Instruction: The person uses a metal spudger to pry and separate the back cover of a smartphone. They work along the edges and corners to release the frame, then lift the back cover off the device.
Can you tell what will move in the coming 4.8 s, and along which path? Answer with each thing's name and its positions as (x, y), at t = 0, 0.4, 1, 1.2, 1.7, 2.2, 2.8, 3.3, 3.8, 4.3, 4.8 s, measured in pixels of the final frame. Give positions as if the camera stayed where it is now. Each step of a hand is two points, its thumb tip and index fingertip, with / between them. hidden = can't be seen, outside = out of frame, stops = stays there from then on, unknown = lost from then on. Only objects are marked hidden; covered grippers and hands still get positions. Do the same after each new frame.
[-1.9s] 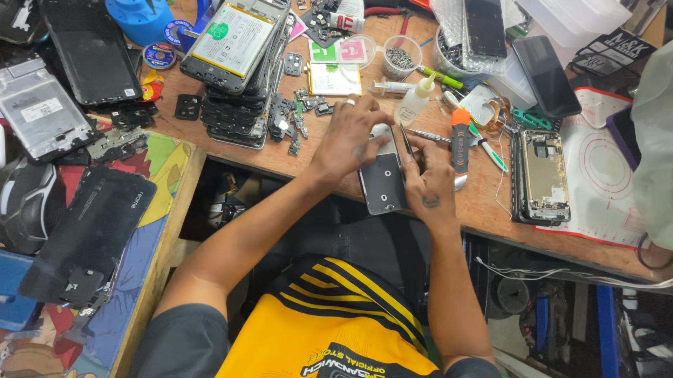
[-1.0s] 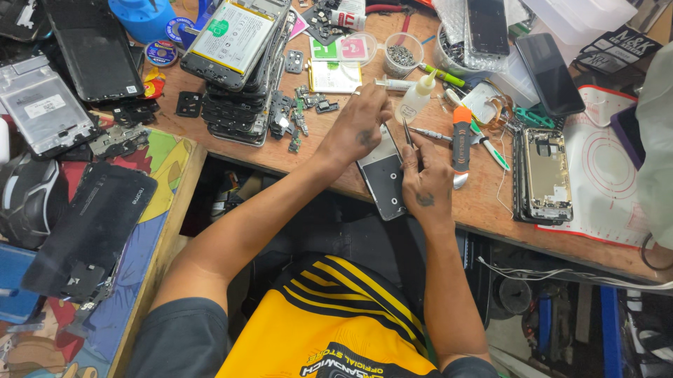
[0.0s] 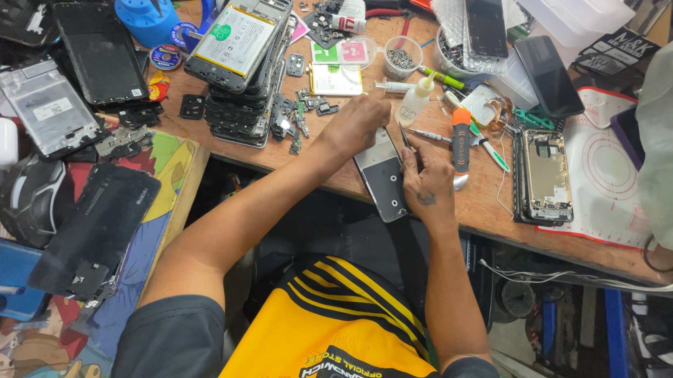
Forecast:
left hand: (375, 120)/(381, 120) (376, 124)/(380, 122) (377, 128)/(382, 122) (381, 125)/(382, 118) (382, 123)/(375, 120) (377, 127)/(378, 121) (382, 117)/(377, 115) (391, 117)/(381, 114) (379, 124)/(385, 124) (385, 115)/(382, 117) (375, 139)/(369, 121)

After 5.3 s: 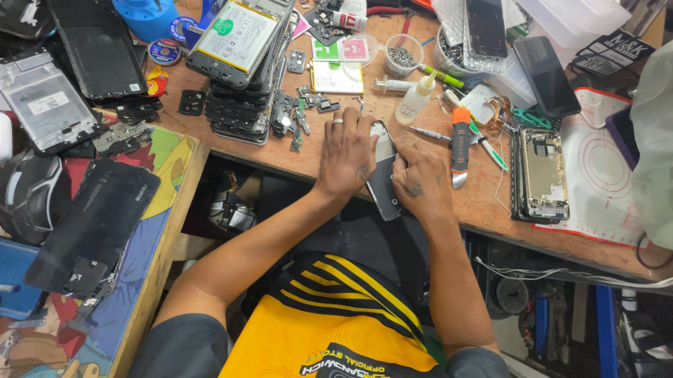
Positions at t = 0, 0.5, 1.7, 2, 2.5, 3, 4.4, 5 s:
black and silver smartphone frame: (382, 171) (381, 170) (387, 172) (383, 170) (379, 168) (379, 170) (380, 170) (376, 157)
thin metal prying tool: (395, 147) (392, 143) (409, 150) (399, 141) (410, 139) (408, 134) (407, 127) (404, 139)
left hand: (377, 139)/(371, 123) (376, 138)/(369, 122) (389, 124)/(382, 121) (386, 115)/(390, 112) (395, 118)/(396, 112) (377, 132)/(391, 116) (374, 131)/(387, 116) (403, 152)/(374, 108)
right hand: (399, 156)/(395, 142) (394, 144)/(393, 142) (408, 156)/(408, 140) (404, 156)/(402, 145) (414, 147)/(413, 132) (418, 147)/(411, 129) (436, 150)/(407, 124) (418, 153)/(405, 141)

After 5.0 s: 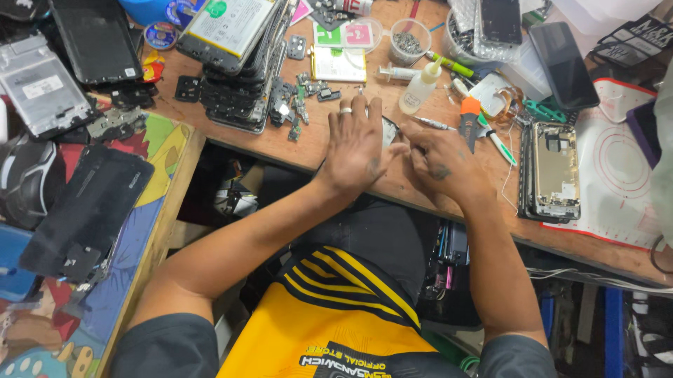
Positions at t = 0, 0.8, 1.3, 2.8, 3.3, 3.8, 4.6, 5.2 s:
black and silver smartphone frame: (373, 152) (367, 155) (347, 149) (348, 145) (347, 145) (346, 145) (344, 146) (344, 152)
left hand: (402, 148)/(373, 102) (389, 159)/(372, 111) (380, 164)/(378, 106) (390, 131)/(397, 121) (387, 133)/(394, 114) (389, 122)/(391, 114) (392, 124)/(392, 117) (390, 138)/(393, 126)
right hand: (417, 150)/(404, 136) (409, 146)/(402, 137) (412, 142)/(409, 133) (412, 138)/(411, 126) (411, 137)/(412, 123) (395, 138)/(398, 126) (393, 143)/(398, 138) (396, 142)/(400, 137)

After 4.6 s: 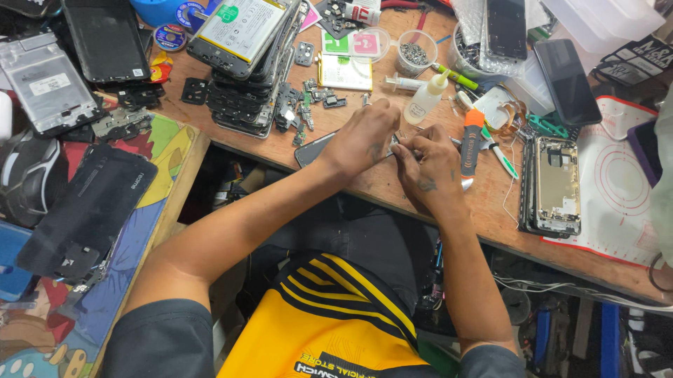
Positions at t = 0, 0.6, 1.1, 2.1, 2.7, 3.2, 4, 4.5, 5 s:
thin metal prying tool: (399, 140) (402, 144) (400, 144) (397, 138) (403, 146) (399, 141) (392, 135) (390, 136) (414, 150)
left hand: (395, 129)/(395, 122) (392, 143)/(395, 132) (387, 147)/(395, 127) (392, 138)/(397, 127) (382, 146)/(395, 129) (390, 143)/(393, 127) (387, 108)/(387, 101) (380, 103)/(375, 99) (353, 114)/(357, 100)
right hand: (395, 149)/(401, 144) (398, 148)/(402, 142) (397, 150)/(402, 141) (395, 152)/(403, 145) (398, 150)/(402, 143) (397, 150)/(402, 141) (397, 151)/(403, 145) (392, 152)/(396, 145) (421, 161)/(427, 160)

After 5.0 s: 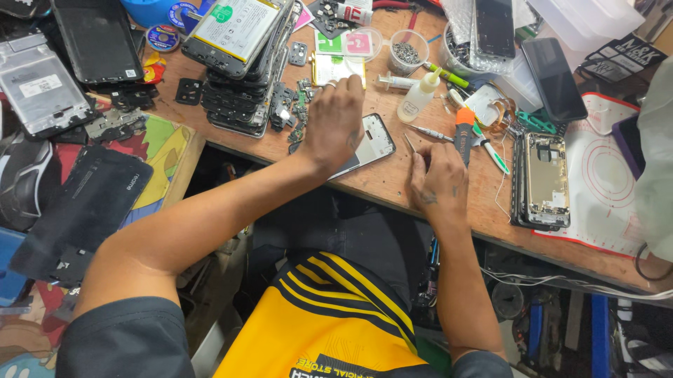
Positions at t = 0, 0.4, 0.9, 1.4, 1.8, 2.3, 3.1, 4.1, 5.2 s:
thin metal prying tool: (410, 144) (406, 159) (398, 156) (396, 152) (394, 149) (396, 136) (398, 151) (403, 136) (403, 153)
left hand: (349, 109)/(353, 96) (383, 164)/(363, 114) (382, 161)/(366, 108) (381, 161)/(368, 111) (380, 161)/(367, 110) (382, 162)/(368, 111) (381, 167)/(367, 118) (383, 175)/(366, 119) (385, 158)/(364, 116)
right hand: (417, 154)/(422, 153) (406, 165)/(405, 147) (398, 161)/(397, 145) (398, 148)/(394, 136) (396, 148)/(390, 133) (399, 144)/(396, 123) (399, 151)/(394, 135) (401, 143)/(403, 131) (405, 163)/(403, 143)

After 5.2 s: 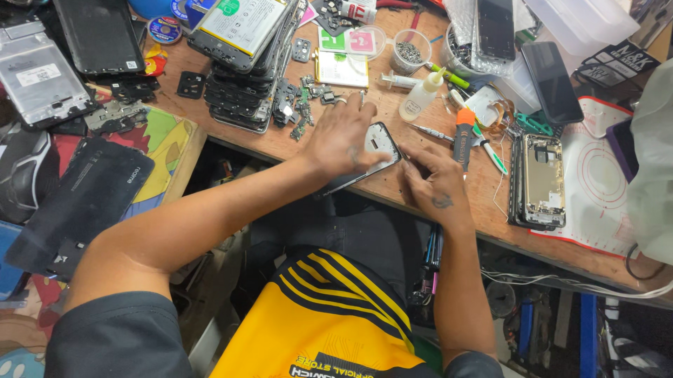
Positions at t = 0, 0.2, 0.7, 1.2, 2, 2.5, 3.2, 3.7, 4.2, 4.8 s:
thin metal prying tool: (405, 155) (403, 158) (400, 160) (396, 150) (388, 135) (405, 134) (397, 141) stops
left hand: (387, 160)/(367, 117) (385, 173)/(370, 125) (383, 171)/(368, 126) (382, 171)/(369, 125) (381, 170)/(367, 127) (383, 175)/(369, 124) (394, 133)/(383, 119) (381, 115)/(379, 112) (383, 119)/(384, 111) (378, 123)/(381, 118)
right hand: (407, 165)/(404, 146) (403, 163)/(402, 146) (405, 163)/(401, 149) (400, 150)/(392, 137) (393, 143)/(387, 125) (405, 142)/(404, 123) (398, 151)/(404, 133) stops

